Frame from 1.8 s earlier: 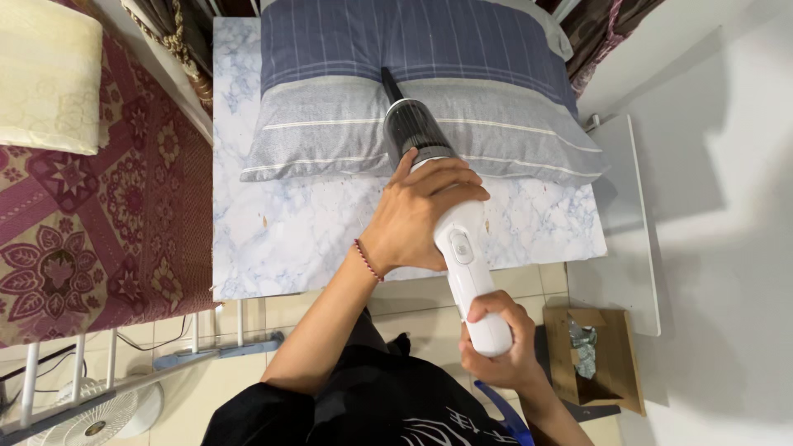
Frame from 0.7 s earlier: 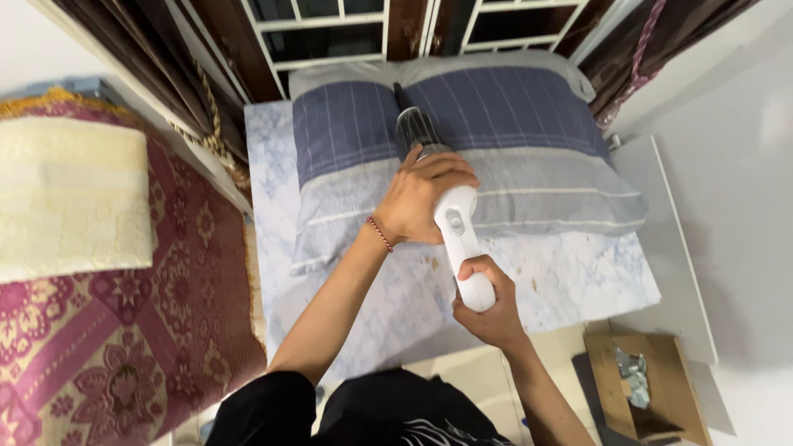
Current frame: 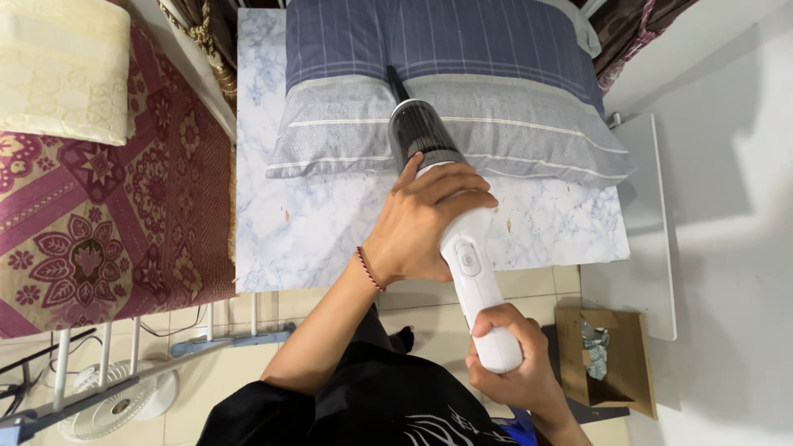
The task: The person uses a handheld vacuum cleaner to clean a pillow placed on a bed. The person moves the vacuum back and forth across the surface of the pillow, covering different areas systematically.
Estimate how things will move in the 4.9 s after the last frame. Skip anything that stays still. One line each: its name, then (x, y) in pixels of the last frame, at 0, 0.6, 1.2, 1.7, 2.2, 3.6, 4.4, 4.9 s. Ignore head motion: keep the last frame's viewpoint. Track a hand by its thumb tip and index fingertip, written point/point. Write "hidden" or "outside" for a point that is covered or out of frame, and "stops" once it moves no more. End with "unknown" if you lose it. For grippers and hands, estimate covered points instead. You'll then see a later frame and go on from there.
white handheld vacuum cleaner: (457, 221) (399, 99) (397, 97) (425, 209) (394, 143) (369, 217) (329, 80) (327, 169)
left hand: (467, 264)/(488, 208) (408, 132)/(418, 83) (402, 132)/(418, 80) (442, 252)/(456, 190) (404, 181)/(415, 128) (383, 258)/(393, 202) (336, 116)/(347, 66) (336, 204)/(344, 151)
right hand: (472, 358)/(479, 332) (402, 208)/(405, 181) (400, 203)/(402, 179) (443, 340)/(447, 314) (406, 258)/(406, 233) (388, 341)/(387, 319) (330, 180)/(330, 157) (343, 286)/(344, 264)

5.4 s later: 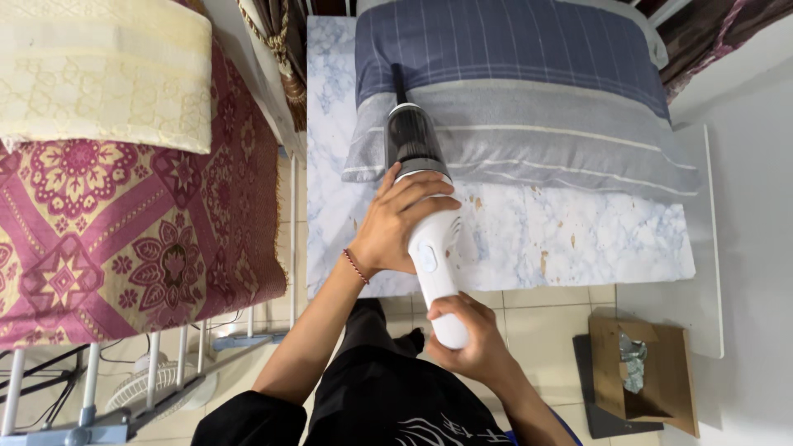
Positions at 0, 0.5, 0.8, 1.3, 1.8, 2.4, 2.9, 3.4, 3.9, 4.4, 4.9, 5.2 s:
white handheld vacuum cleaner: (428, 217) (389, 112) (397, 122) (420, 261) (431, 356) (436, 299) (448, 340) (532, 367) (465, 308) (450, 277) (580, 302) (666, 299)
left hand: (442, 257)/(453, 209) (401, 154)/(410, 105) (408, 163)/(420, 111) (446, 300)/(449, 257) (465, 401)/(453, 357) (457, 342)/(462, 299) (480, 383)/(477, 346) (566, 412)/(573, 369) (498, 337)/(489, 293) (488, 310)/(483, 264) (610, 339)/(628, 300) (682, 341)/(719, 304)
right hand: (434, 333)/(433, 314) (387, 219)/(387, 195) (399, 226)/(399, 205) (445, 381)/(444, 364) outside (448, 423)/(443, 412) outside outside (497, 425)/(498, 413) (497, 399)/(497, 390) (606, 431)/(614, 428) (672, 420)/(687, 417)

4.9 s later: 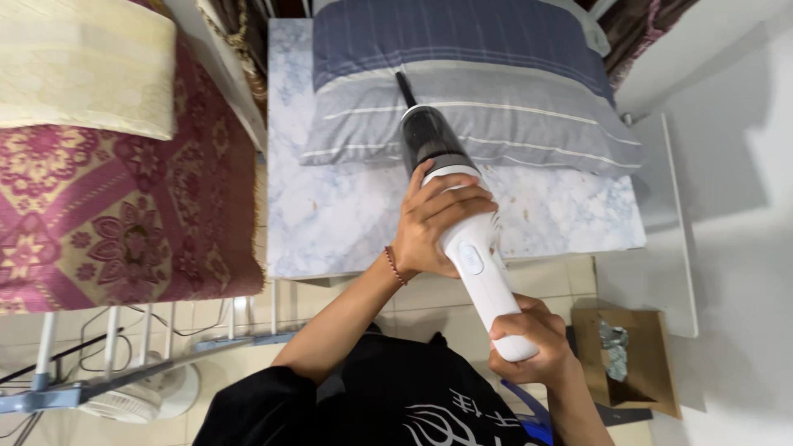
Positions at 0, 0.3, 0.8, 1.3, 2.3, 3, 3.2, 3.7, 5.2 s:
white handheld vacuum cleaner: (461, 221) (544, 217) (471, 217) (404, 236) (430, 291) (458, 306) (435, 314) (403, 336) (572, 188)
left hand: (487, 251)/(491, 208) (560, 254)/(579, 212) (497, 249)/(497, 207) (434, 262)/(427, 222) (460, 317)/(450, 285) (477, 339)/(485, 295) (454, 349)/(459, 302) (433, 357)/(421, 318) (628, 213)/(631, 173)
right hand: (495, 339)/(496, 331) (563, 331)/(570, 323) (499, 330)/(504, 322) (447, 351)/(445, 341) (471, 406)/(473, 407) (470, 427)/(470, 426) (447, 436)/(446, 440) outside (604, 295)/(614, 265)

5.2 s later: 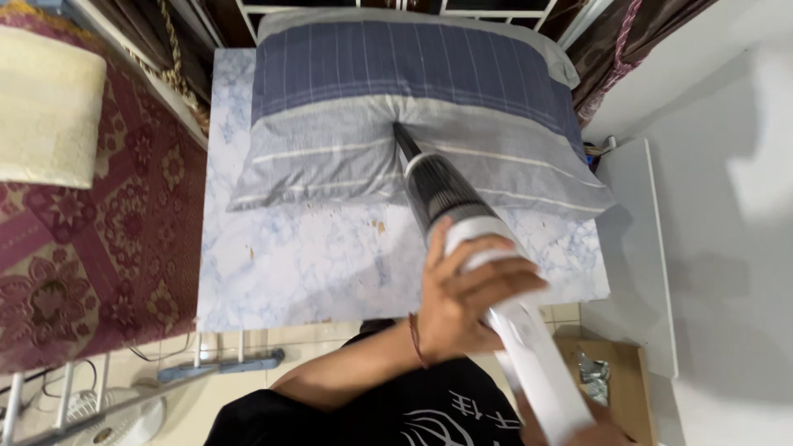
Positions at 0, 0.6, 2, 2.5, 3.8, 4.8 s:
white handheld vacuum cleaner: (496, 279) (475, 156) (498, 277) (460, 222) (545, 267) (543, 150)
left hand: (546, 326)/(545, 283) (508, 193)/(516, 151) (512, 319)/(522, 238) (477, 252)/(472, 193) (572, 304)/(571, 243) (559, 178)/(565, 121)
right hand: (534, 401)/(544, 368) (495, 302)/(514, 261) (502, 407)/(545, 403) (456, 324)/(475, 323) (548, 381)/(572, 372) (536, 244)/(554, 231)

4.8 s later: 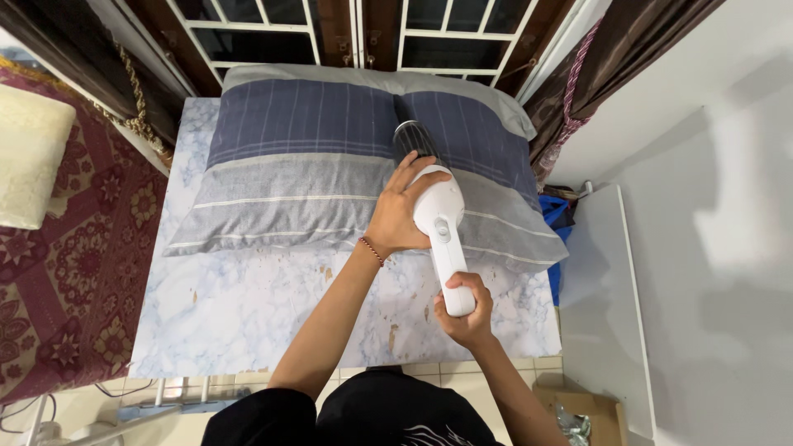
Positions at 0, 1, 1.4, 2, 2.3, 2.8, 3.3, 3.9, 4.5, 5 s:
white handheld vacuum cleaner: (436, 204) (521, 313) (493, 253) (485, 208) (512, 260) (520, 313) (505, 215) (548, 248) (565, 293) (522, 203)
left hand: (448, 233)/(447, 179) (541, 352)/(539, 293) (512, 284)/(510, 229) (499, 237)/(503, 184) (525, 296)/(529, 237) (534, 349)/(540, 292) (515, 245)/(523, 195) (563, 285)/(572, 229) (585, 340)/(594, 283) (535, 239)/(545, 184)
right hand: (438, 296)/(452, 284) (534, 430)/(559, 420) (498, 355)/(517, 346) (481, 303)/(499, 291) (510, 363)/(536, 352) (520, 422)/(545, 415) (495, 309)/(512, 296) (550, 351)/(575, 332) (582, 403)/(607, 387) (524, 298)/(541, 281)

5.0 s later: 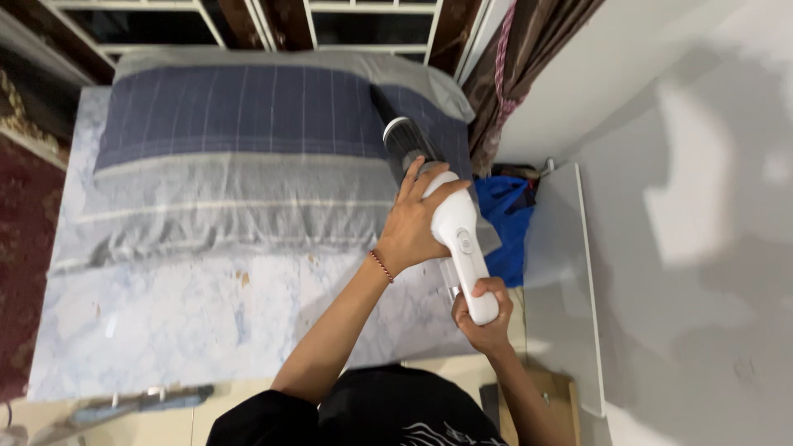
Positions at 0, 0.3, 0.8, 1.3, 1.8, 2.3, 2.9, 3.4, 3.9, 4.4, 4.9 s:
white handheld vacuum cleaner: (449, 208) (435, 190) (469, 276) (500, 331) (468, 223) (467, 213) (424, 368) (412, 410) (173, 392) (221, 360) (359, 309)
left hand: (460, 249)/(465, 188) (449, 222)/(449, 166) (485, 317)/(488, 260) (514, 384)/(526, 324) (481, 262)/(483, 203) (478, 245)/(484, 191) (452, 415)/(443, 360) outside/(421, 400) (203, 437)/(155, 381) (241, 407)/(210, 343) (377, 353)/(361, 287)
right hand: (459, 310)/(474, 293) (444, 288)/(451, 271) (477, 388)/(489, 372) outside/(530, 441) (468, 324)/(483, 311) (464, 317)/(481, 301) outside outside outside outside (399, 440)/(403, 433)

